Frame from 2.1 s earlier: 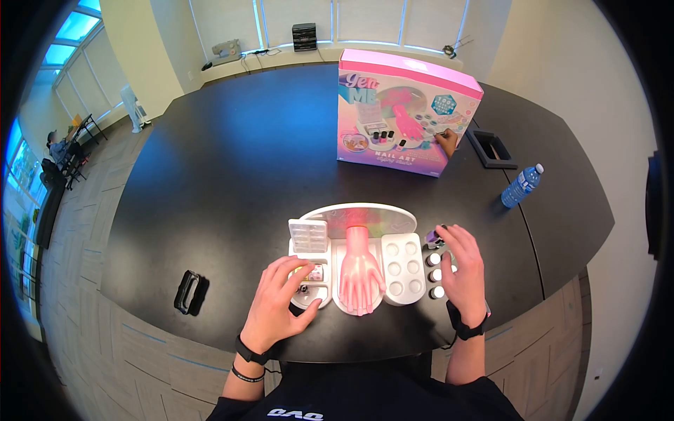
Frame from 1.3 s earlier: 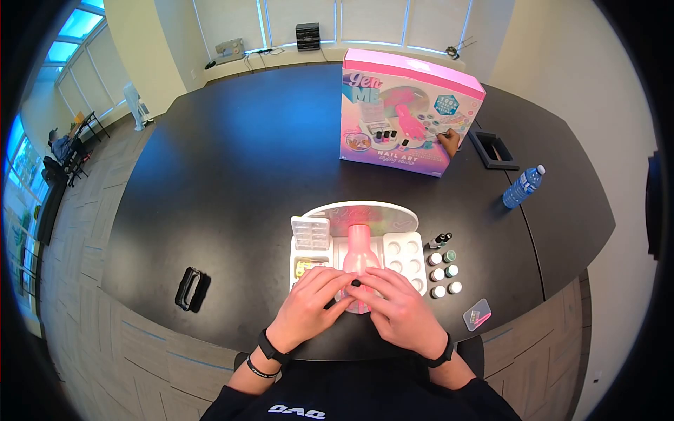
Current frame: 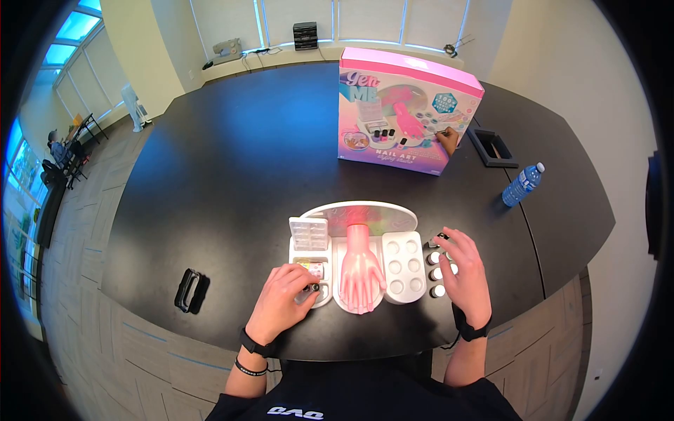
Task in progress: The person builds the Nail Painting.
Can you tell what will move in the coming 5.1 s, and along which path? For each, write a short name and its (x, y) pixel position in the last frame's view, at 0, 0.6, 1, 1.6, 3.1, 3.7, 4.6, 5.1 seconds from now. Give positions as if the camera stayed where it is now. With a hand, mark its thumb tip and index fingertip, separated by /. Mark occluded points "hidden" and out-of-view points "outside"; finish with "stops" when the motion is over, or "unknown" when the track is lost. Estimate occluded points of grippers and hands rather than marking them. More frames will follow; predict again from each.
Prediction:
pale nail polish bottle with black cap: (434, 242) (434, 242) (436, 240) (439, 239) (347, 301) (304, 296) (296, 298) (296, 298)
left hand: (315, 291)/(315, 281) (315, 291)/(314, 279) (314, 293)/(315, 275) (313, 292)/(311, 269) (354, 307)/(355, 287) (313, 300)/(313, 281) (303, 303)/(304, 290) (302, 303)/(302, 292)
right hand: (443, 257)/(437, 239) (443, 252)/(438, 240) (443, 250)/(437, 241) (442, 250)/(435, 240) (362, 304)/(360, 291) (418, 264)/(420, 249) (450, 245)/(448, 231) (448, 241)/(447, 233)

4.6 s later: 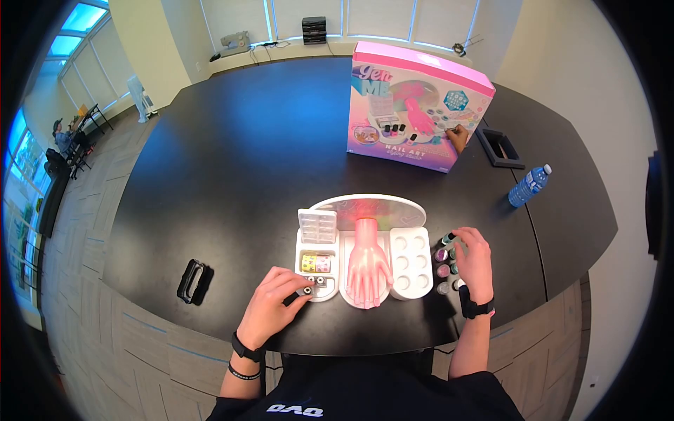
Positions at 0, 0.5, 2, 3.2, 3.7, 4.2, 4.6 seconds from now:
teal nail polish bottle: (447, 240) (448, 239) (341, 294) (318, 292) stops
right hand: (457, 243)/(456, 228) (455, 238)/(455, 230) (351, 290)/(346, 283) (325, 295)/(323, 289) (342, 288)/(342, 282) (403, 264)/(403, 259) (452, 243)/(450, 237)

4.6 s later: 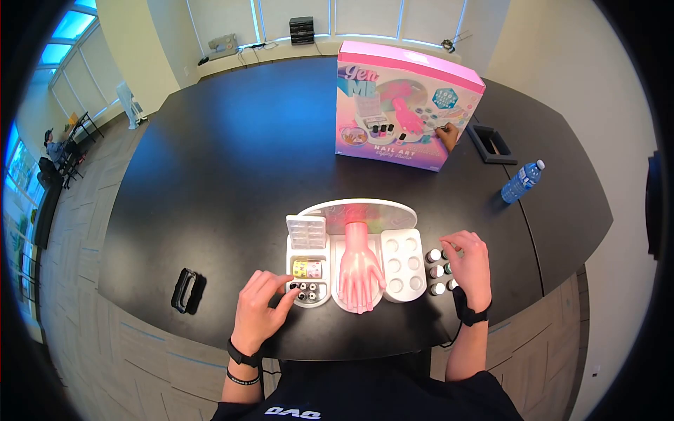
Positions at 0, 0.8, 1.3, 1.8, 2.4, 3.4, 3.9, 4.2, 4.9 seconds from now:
purple glitter jar: (433, 256) (434, 254) (432, 244) (401, 245) (394, 245) stops
green glitter jar: (447, 253) (447, 253) (447, 253) (447, 253) (447, 253) (447, 253) (447, 253) (450, 250) (432, 240)
right hand: (445, 244)/(443, 238) (434, 257)/(435, 246) (432, 248)/(436, 239) (400, 248)/(402, 240) (394, 249)/(395, 240) (403, 249)/(404, 238) (448, 250)/(449, 239) (445, 255)/(450, 243) (431, 247)/(430, 233)

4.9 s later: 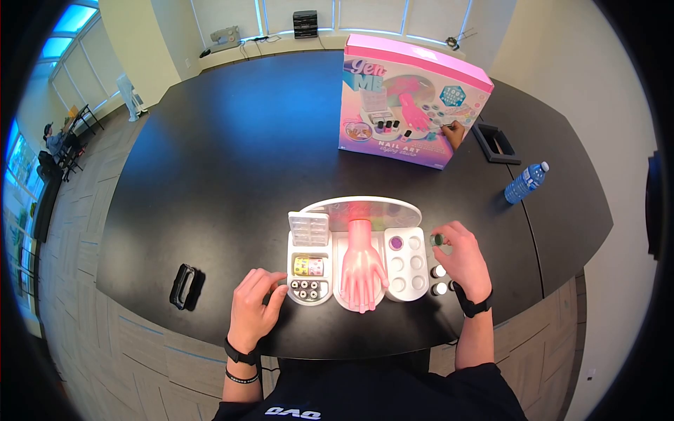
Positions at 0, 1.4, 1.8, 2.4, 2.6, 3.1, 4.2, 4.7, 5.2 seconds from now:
green glitter jar: (437, 240) (416, 242) stops
pink glitter jar: (438, 272) (438, 272) (438, 272) (439, 271) (439, 269) (440, 257) (399, 263) stops
right hand: (435, 246)/(435, 232) (423, 247)/(422, 235) (438, 265)/(439, 254) (440, 271)/(442, 265) (439, 269)/(442, 263) (440, 260)/(441, 253) (399, 266)/(400, 258) (400, 269)/(401, 258) (433, 265)/(435, 252)

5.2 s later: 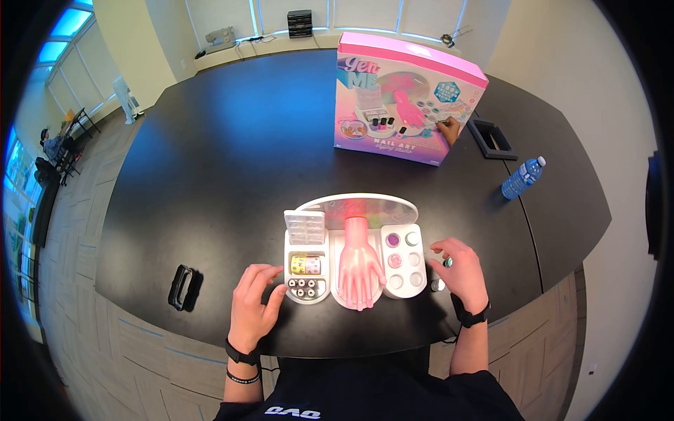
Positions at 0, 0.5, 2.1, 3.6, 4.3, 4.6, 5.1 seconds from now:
teal glitter jar: (448, 262) (451, 263) (415, 258) stops
silver glitter jar: (437, 285) (437, 285) (437, 285) (437, 285) (440, 281) (442, 274) (420, 275)
right hand: (431, 262)/(433, 248) (448, 269)/(452, 255) (414, 266)/(416, 249) (437, 280)/(441, 267) (438, 288)/(442, 274) (439, 279)/(445, 265) (417, 280)/(423, 266)

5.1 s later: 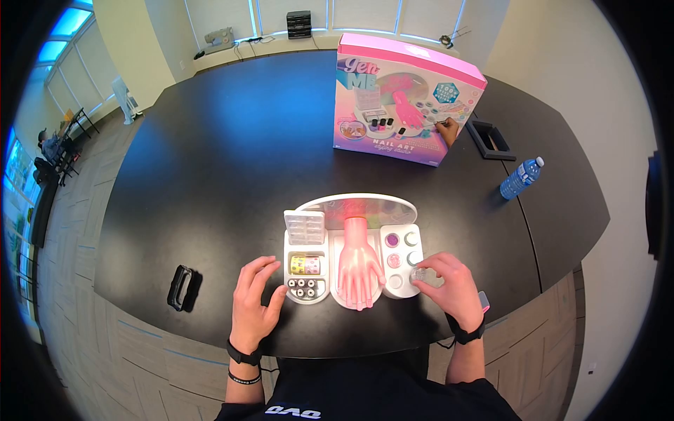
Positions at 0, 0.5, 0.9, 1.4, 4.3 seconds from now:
silver glitter jar: (419, 275) (399, 281) stops
white glitter jar: (453, 280) (453, 280) (453, 280) (453, 280) (417, 279)
right hand: (417, 280)/(422, 265) (397, 289)/(400, 272) (396, 288)/(399, 273) (395, 288)/(399, 274) (414, 286)/(420, 270)

